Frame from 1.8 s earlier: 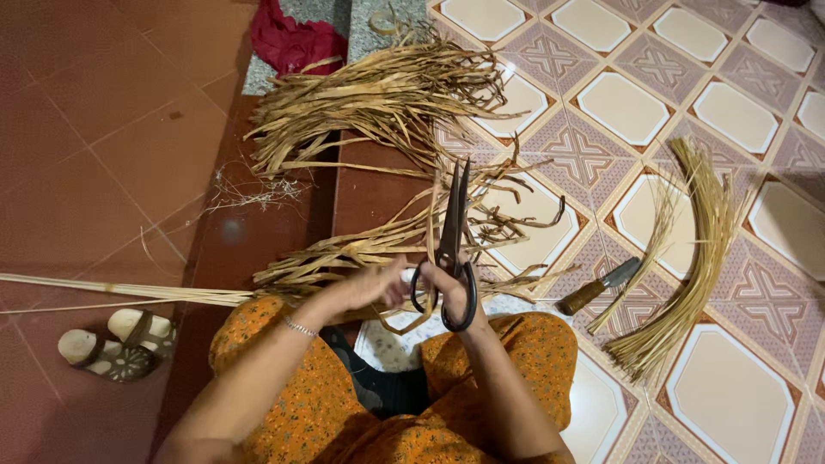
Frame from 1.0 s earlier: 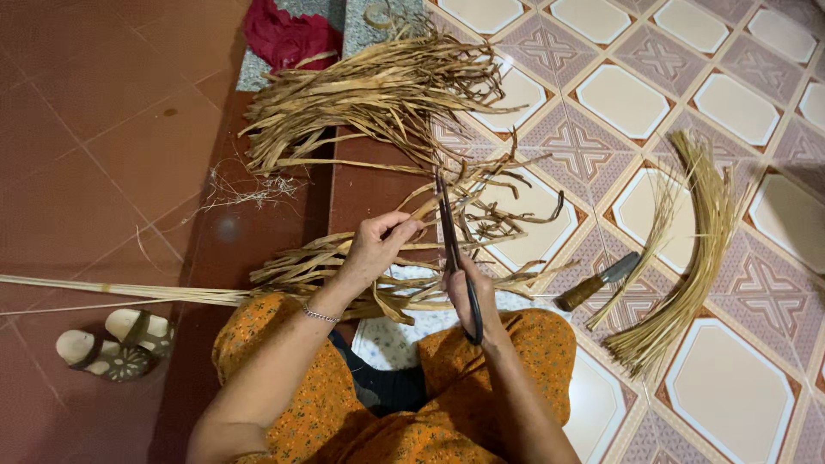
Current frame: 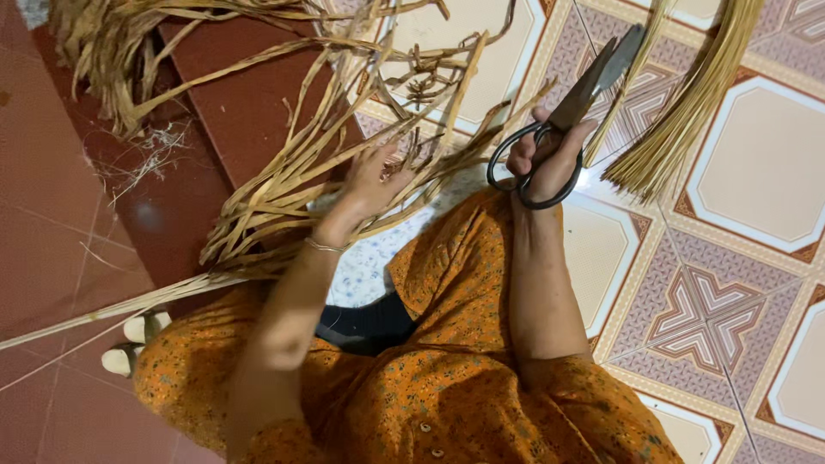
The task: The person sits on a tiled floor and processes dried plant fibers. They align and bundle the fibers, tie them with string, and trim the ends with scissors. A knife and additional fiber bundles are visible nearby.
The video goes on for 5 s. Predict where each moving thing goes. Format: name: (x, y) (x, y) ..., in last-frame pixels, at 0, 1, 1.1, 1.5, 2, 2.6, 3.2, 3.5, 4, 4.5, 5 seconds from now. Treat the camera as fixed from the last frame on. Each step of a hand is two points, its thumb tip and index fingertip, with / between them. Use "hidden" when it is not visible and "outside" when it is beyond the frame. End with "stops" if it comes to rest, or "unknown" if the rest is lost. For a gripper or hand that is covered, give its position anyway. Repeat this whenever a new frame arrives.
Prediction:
large black scissors: (557, 126) (497, 79) (485, 81) (454, 89) (434, 97) (444, 98) (492, 92) (508, 96) (424, 100) (427, 101) (419, 96)
long dried fiber strand: (290, 48) (290, 48) (290, 48) (290, 48) (287, 66) (289, 61) (258, 68) (256, 81) (268, 76) (265, 103) (265, 122)
left hand: (414, 178)/(392, 143) (387, 135)/(387, 118) (368, 107)/(369, 93) (373, 40)/(358, 10) (352, 71)/(367, 66) (354, 101)/(370, 92) (339, 89)/(348, 81) (303, 86)/(294, 66) (294, 65)/(293, 63) (284, 99)/(295, 95) (276, 123)/(290, 130)
right hand: (597, 123)/(536, 114) (536, 69)/(475, 66) (520, 65)/(460, 66) (470, 69)/(430, 92) (447, 82)/(421, 100) (461, 86)/(425, 110) (522, 83)/(469, 85) (531, 101)/(499, 72) (445, 88)/(406, 109) (452, 84)/(406, 105) (439, 77)/(402, 103)

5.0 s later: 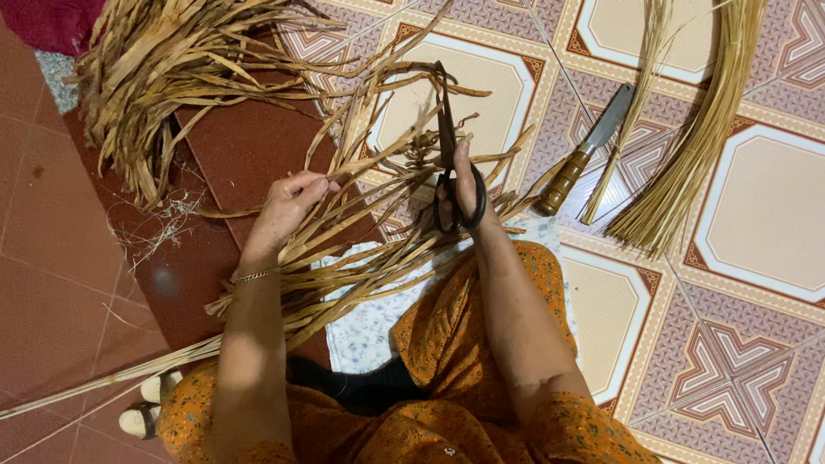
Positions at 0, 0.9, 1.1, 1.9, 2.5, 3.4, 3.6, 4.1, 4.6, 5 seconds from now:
large black scissors: (450, 157) (521, 142) (526, 146) (437, 179) (481, 160) (423, 176) (424, 175) (456, 161) stops
long dried fiber strand: (316, 182) (285, 221) stops
left hand: (325, 182)/(336, 188) (365, 173)/(360, 161) (368, 158)/(363, 159) (366, 148)/(367, 137) (404, 191)/(400, 196) (366, 151)/(367, 153) (378, 155)/(376, 156) (375, 140)/(369, 138) (379, 116)/(373, 113) (378, 106)/(381, 101)
right hand: (468, 141)/(435, 163) (555, 136)/(510, 130) (557, 140)/(513, 133) (449, 160)/(428, 183) (501, 142)/(463, 158) (426, 172)/(428, 186) (425, 174)/(426, 186) (469, 144)/(441, 168) (478, 145)/(447, 163) (467, 151)/(443, 172)

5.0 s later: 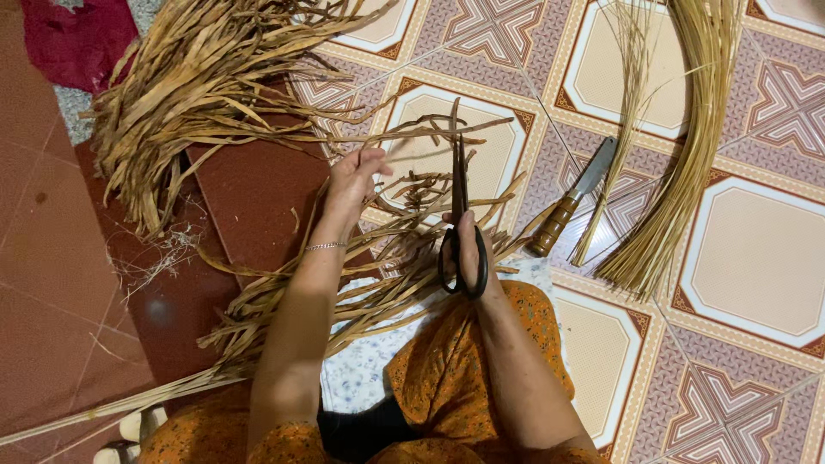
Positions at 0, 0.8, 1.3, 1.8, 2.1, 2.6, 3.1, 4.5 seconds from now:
large black scissors: (460, 217) (433, 232) (440, 233) (470, 221) (494, 209) (451, 179) (452, 197) (576, 319)
bundle of flat dried fibers: (342, 290) (342, 290) (342, 290) (342, 290) (342, 290) (342, 290) (342, 290) (280, 452)
left hand: (381, 159)/(384, 154) (379, 174)/(384, 175) (343, 150)/(361, 158) (348, 170)/(365, 167) (428, 218)/(436, 200) (380, 160)/(366, 146) (391, 184)/(393, 171) (364, 397)/(343, 315)
right hand: (471, 211)/(445, 226) (448, 212)/(430, 236) (447, 217)/(433, 244) (489, 202)/(454, 215) (530, 203)/(489, 198) (481, 192)/(454, 199) (469, 192)/(447, 223) (586, 273)/(612, 257)

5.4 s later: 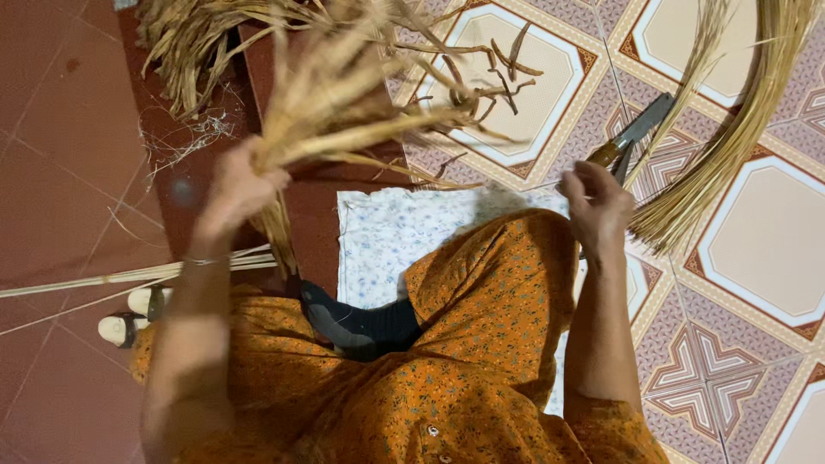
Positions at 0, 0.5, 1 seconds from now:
bundle of flat dried fibers: (303, 129) (255, 59) (666, 39)
left hand: (283, 179)/(274, 158) (306, 20)/outside (448, 69)/(448, 54)
right hand: (565, 178)/(575, 165) (326, 198)/(345, 67) (589, 86)/(620, 48)

